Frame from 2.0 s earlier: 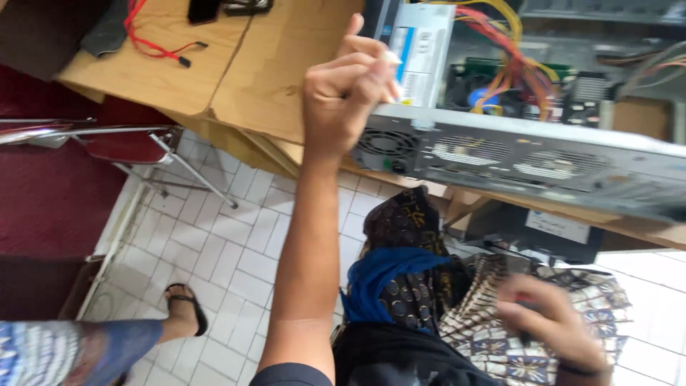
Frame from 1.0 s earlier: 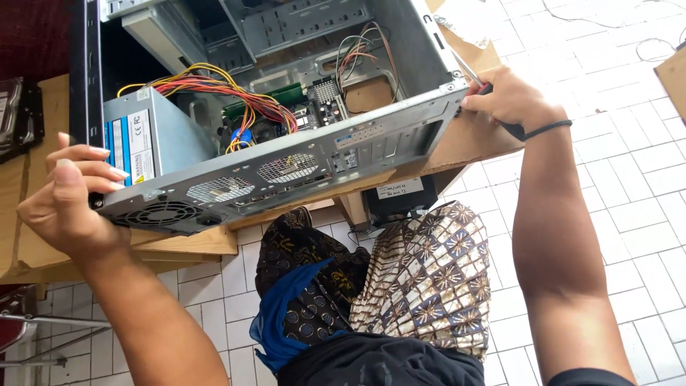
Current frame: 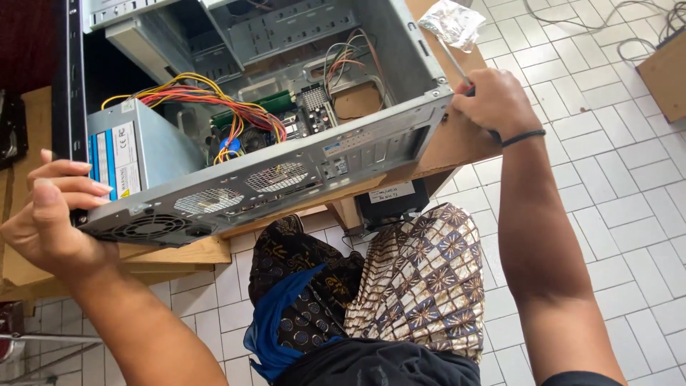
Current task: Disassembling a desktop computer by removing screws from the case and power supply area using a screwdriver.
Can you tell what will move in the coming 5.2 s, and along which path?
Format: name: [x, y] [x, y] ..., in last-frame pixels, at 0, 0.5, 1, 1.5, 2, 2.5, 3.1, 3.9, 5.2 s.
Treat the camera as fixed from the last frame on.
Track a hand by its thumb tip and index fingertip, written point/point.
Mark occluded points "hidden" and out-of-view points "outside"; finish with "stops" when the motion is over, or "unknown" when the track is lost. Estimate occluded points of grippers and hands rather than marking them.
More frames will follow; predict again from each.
open desktop computer case: [257, 116] [263, 115] [266, 115] [266, 116] [253, 122] [249, 126] [249, 129] [248, 130] [198, 173]
black and red screwdriver: [472, 88] [447, 107] [443, 97] [460, 95] [460, 108] [467, 115] [476, 128] [484, 133] hidden
left hand: [46, 186]/[97, 212] [46, 189]/[98, 213] [41, 189]/[97, 209] [40, 187]/[93, 210] [37, 189]/[95, 208] [34, 187]/[98, 206] [33, 190]/[95, 208] [35, 191]/[99, 207] [113, 277]/[152, 267]
right hand: [461, 98]/[464, 102] [448, 114]/[461, 118] [440, 104]/[448, 116] [444, 102]/[447, 111] [443, 119]/[452, 130] [451, 122]/[466, 130] [466, 115]/[453, 103] [462, 113]/[461, 98] unknown

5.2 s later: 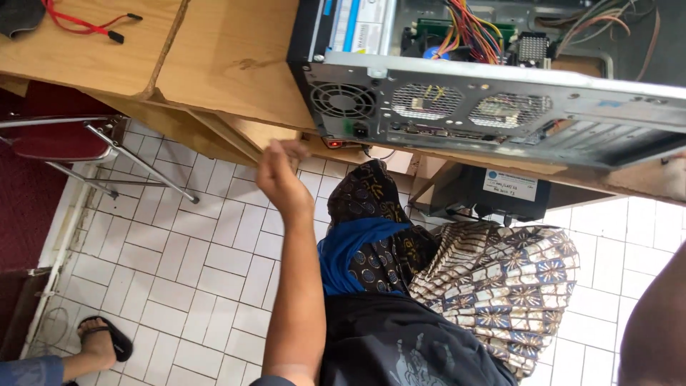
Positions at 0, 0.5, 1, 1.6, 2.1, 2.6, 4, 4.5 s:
black and red screwdriver: hidden [531, 260] [467, 248] [407, 259] [399, 249] [392, 241] [381, 221] [376, 223]
small screw: hidden hidden hidden [371, 200] [370, 193] [375, 186] [375, 153] [373, 153]
left hand: [271, 142]/[301, 150] [456, 235]/[467, 242] [430, 236]/[438, 236] [368, 188]/[377, 205] [365, 185]/[379, 196] [371, 177]/[381, 181] [377, 164]/[387, 164] [375, 164]/[383, 165]

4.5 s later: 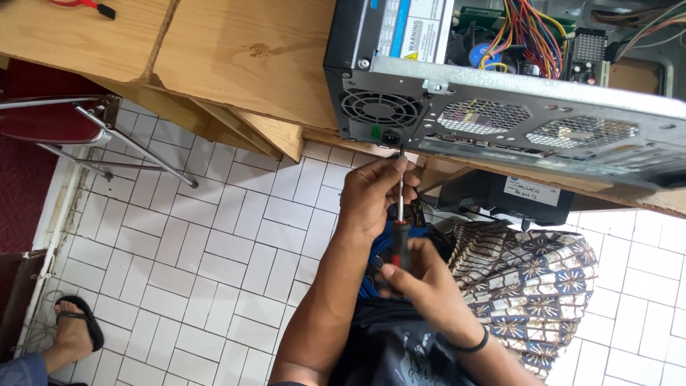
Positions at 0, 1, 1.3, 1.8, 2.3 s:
left hand: [404, 164]/[411, 165] [409, 169]/[409, 180] [400, 176]/[416, 182] [403, 173]/[407, 182] [405, 183]/[410, 190]
right hand: [387, 267]/[398, 257] [384, 273]/[383, 255] [402, 269]/[382, 251] [391, 273]/[388, 254] [391, 262]/[399, 252]

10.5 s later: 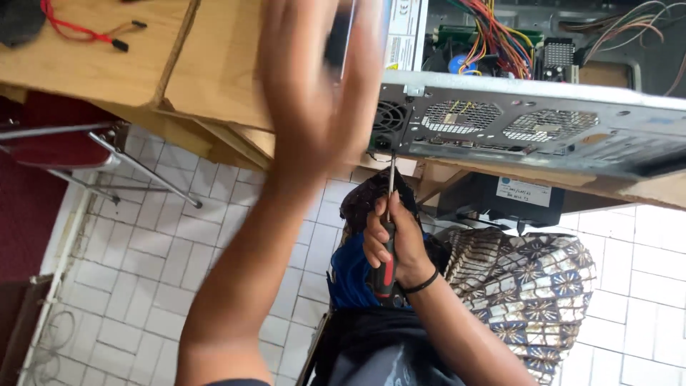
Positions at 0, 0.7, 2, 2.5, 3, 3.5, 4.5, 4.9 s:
open desktop computer case: [502, 71] [502, 71] hidden hidden [505, 64] [477, 51] [534, 49] [575, 58]
black and red screwdriver: [388, 225] [383, 224] [393, 221] [402, 218] [579, 278] outside outside [636, 204]
left hand: [346, 75]/[346, 43] [371, 288]/[353, 296] unknown
right hand: [396, 192]/[378, 208] [367, 234]/[368, 254] [378, 228]/[380, 250] [410, 213]/[386, 228] [543, 279]/[545, 276] outside [679, 135]/outside unknown

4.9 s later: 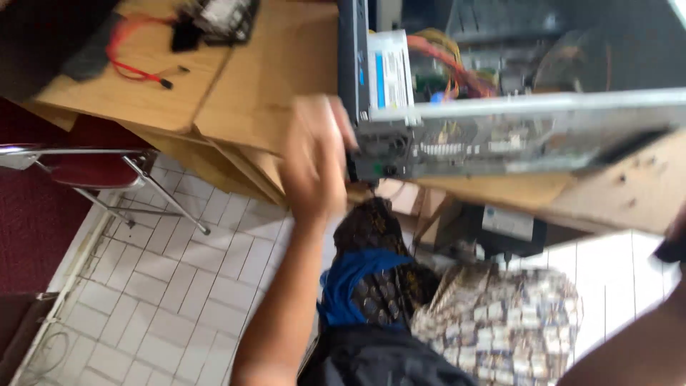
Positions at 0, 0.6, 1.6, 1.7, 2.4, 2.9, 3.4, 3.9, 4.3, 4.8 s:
black and red screwdriver: [594, 236] [448, 294] [430, 315] [429, 317] [424, 317] [410, 310] [405, 301] [382, 257] [369, 242] [367, 233]
small screw: hidden hidden [394, 251] [394, 253] [391, 258] [381, 248] [374, 232] [364, 172] [359, 157] [357, 148]
left hand: [344, 129]/[355, 152] [423, 290]/[425, 297] [389, 242]/[410, 264] [389, 244]/[409, 267] [387, 247]/[407, 265] [376, 235]/[398, 248] [368, 233]/[396, 232] [367, 208]/[385, 211] [360, 184]/[376, 191] [359, 171]/[376, 179]

